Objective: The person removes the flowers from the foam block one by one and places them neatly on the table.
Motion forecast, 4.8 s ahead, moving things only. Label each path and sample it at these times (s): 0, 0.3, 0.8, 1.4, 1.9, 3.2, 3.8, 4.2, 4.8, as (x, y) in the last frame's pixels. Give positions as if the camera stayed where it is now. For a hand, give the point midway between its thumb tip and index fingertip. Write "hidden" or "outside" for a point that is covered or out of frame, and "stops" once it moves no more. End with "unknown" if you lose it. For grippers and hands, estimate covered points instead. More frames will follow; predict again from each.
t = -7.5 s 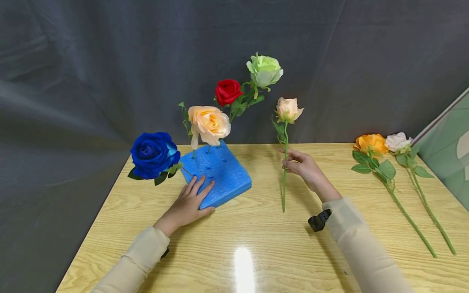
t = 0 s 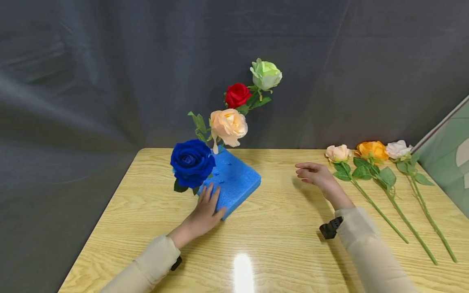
blue rose: (193, 167) (193, 167) (193, 167) (193, 167) (198, 167) (225, 163) (237, 161) (255, 148) (256, 148)
left hand: (226, 197) (206, 191) (195, 179) (203, 183) (202, 181) (202, 185) (200, 187) (200, 186) (204, 181)
right hand: (302, 168) (295, 171) (275, 174) (252, 176) (239, 178) (219, 185) (216, 181) (225, 175) (227, 175)

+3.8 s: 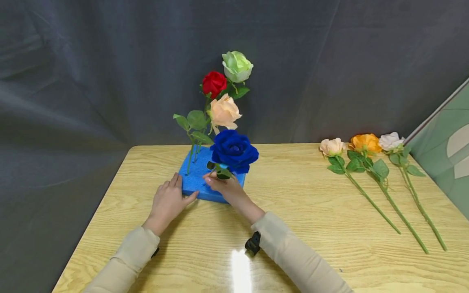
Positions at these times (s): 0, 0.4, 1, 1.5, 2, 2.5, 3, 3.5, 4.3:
blue rose: (231, 158) (249, 145) (250, 144) (252, 145) (259, 139) (282, 129) (304, 118) (315, 115) (314, 118)
right hand: (210, 179) (219, 173) (221, 172) (222, 170) (227, 166) (245, 156) (266, 149) (284, 149) (298, 152)

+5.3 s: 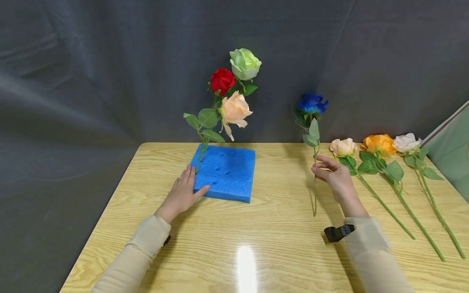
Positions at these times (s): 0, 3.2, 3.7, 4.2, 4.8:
blue rose: (313, 130) hidden (335, 163) stops

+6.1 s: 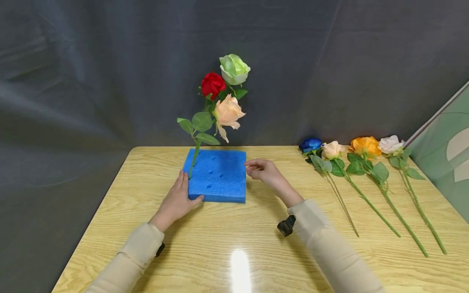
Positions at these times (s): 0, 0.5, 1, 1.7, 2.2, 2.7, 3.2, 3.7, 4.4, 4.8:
large peach rose: (216, 121) (218, 120) (218, 121) (220, 121) (219, 121) (219, 121) (225, 129) (238, 138) (243, 136) (245, 137)
right hand: (252, 168) (237, 165) (232, 164) (225, 165) (214, 167) (208, 168) (205, 170) (209, 170) (215, 169) (217, 170)

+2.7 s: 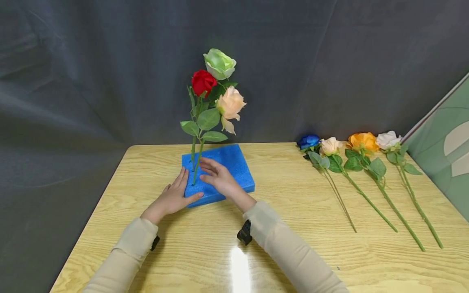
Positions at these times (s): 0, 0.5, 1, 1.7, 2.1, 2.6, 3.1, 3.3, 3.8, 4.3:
large peach rose: (215, 119) (222, 127) (234, 136) (240, 134) (242, 135) (241, 130) stops
right hand: (205, 166) (202, 169) (206, 168) (212, 167) (214, 169) (218, 169) stops

